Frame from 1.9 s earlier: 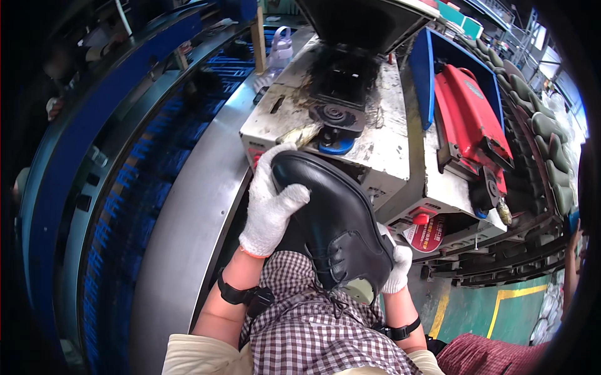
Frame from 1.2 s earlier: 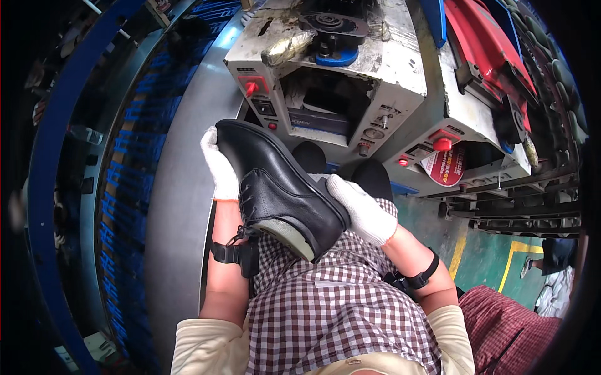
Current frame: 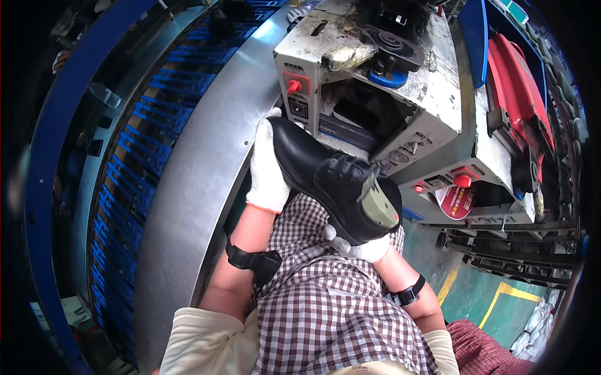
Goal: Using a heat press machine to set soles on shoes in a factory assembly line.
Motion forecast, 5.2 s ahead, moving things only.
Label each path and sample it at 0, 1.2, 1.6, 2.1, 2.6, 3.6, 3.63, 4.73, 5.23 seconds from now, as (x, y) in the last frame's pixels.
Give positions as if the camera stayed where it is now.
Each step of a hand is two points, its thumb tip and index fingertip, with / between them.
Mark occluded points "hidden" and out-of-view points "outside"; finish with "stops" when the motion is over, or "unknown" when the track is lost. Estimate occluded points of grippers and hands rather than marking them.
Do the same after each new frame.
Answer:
black leather shoe on a green last: (331, 183) (284, 151) (210, 88) (188, 60) hidden hidden hidden hidden hidden
black leather shoe on a green last: hidden (123, 152) (123, 152) (123, 152) (135, 156) (401, 2) outside (399, 5) hidden
left hand: (261, 121)/(283, 111) (271, 171)/(281, 155) (206, 88)/(204, 86) (196, 50)/(172, 60) (119, 147)/(124, 146) outside outside unknown
right hand: (364, 197)/(335, 202) (313, 162)/(303, 145) (333, 173)/(327, 149) (362, 166)/(354, 159) (372, 170)/(362, 163) outside outside outside/(412, 4) (346, 106)/(325, 111)

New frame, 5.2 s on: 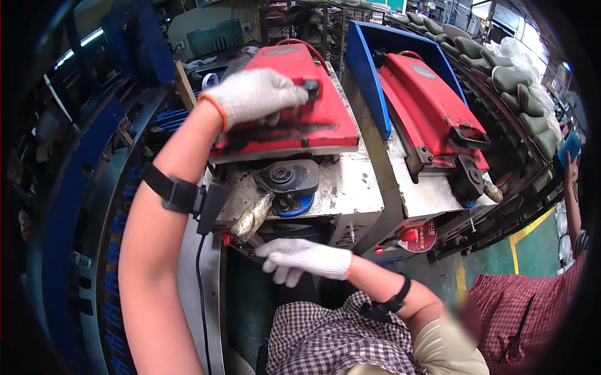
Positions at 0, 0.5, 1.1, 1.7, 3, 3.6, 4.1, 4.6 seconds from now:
red press lid with black handle: (286, 98) (295, 105) (312, 101) (342, 117) stops
cam lock lever with taped handle: (272, 192) (277, 195) (320, 194) stops
left hand: (302, 97)/(286, 111) (301, 127)/(284, 135) (296, 121)/(278, 133) (405, 120)/(399, 97) (464, 144)/(467, 135) stops
right hand: (271, 254)/(260, 253) (270, 225)/(242, 228) (435, 190)/(427, 176) (475, 164)/(472, 166) stops

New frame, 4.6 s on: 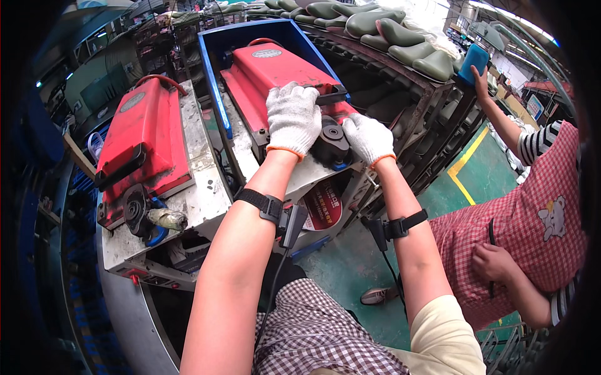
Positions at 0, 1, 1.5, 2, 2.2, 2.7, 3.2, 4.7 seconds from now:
red press lid with black handle: (279, 82) (279, 82) (279, 82) (279, 82) (279, 82) (279, 82) (279, 82) (299, 77)
cam lock lever with taped handle: (345, 135) (344, 137) (344, 138) (344, 137) (345, 139) (344, 141) (344, 142) (334, 156)

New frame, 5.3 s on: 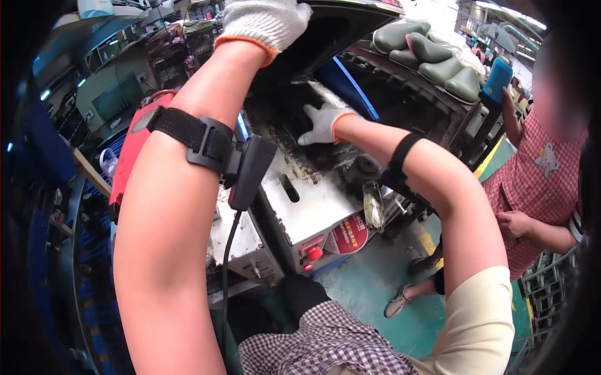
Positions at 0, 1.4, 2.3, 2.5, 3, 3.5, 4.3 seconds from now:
black leather shoe on a green last: (296, 114) (233, 341) (243, 351) (243, 346) (253, 328) (256, 327) (219, 345)
left hand: (310, 3)/outside (152, 304)/(157, 289) (176, 326)/(168, 313) (170, 329)/(170, 312) (180, 319)/(180, 301) (186, 313)/(186, 299) (230, 369)/(195, 346)
right hand: (303, 140)/(312, 109) (276, 325)/(251, 316) (277, 340)/(259, 336) (279, 334)/(262, 337) (282, 345)/(256, 347) (284, 323)/(261, 345) (250, 327)/(239, 339)

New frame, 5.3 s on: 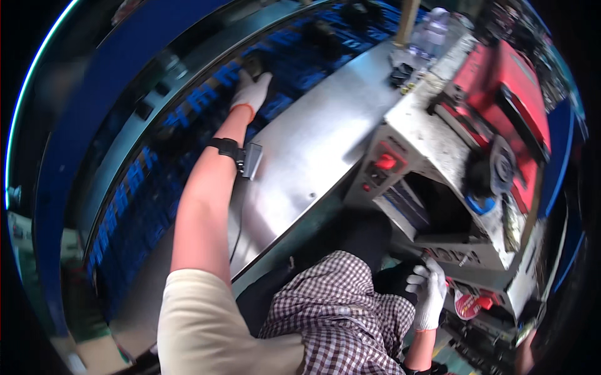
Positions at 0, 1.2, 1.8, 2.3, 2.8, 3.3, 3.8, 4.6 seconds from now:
black leather shoe on a green last: (169, 139) (373, 171) (566, 271) (559, 231) (560, 244) (565, 251) hidden hidden
red press lid with black handle: hidden hidden hidden hidden hidden hidden (572, 257) (570, 236)
left hand: (268, 76)/(241, 71) (297, 266)/(342, 191) unknown
right hand: (435, 271)/(428, 261) (405, 347)/(460, 258) unknown

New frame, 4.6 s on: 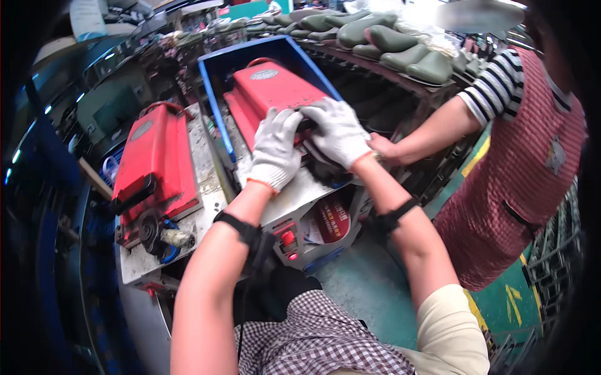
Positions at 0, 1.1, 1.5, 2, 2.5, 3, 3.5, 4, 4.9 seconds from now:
left hand: (291, 145)/(301, 111) (155, 189)/(146, 187) (154, 187)/(146, 187) (155, 184)/(152, 184) (154, 186)/(147, 187) (154, 187)/(145, 186) unknown

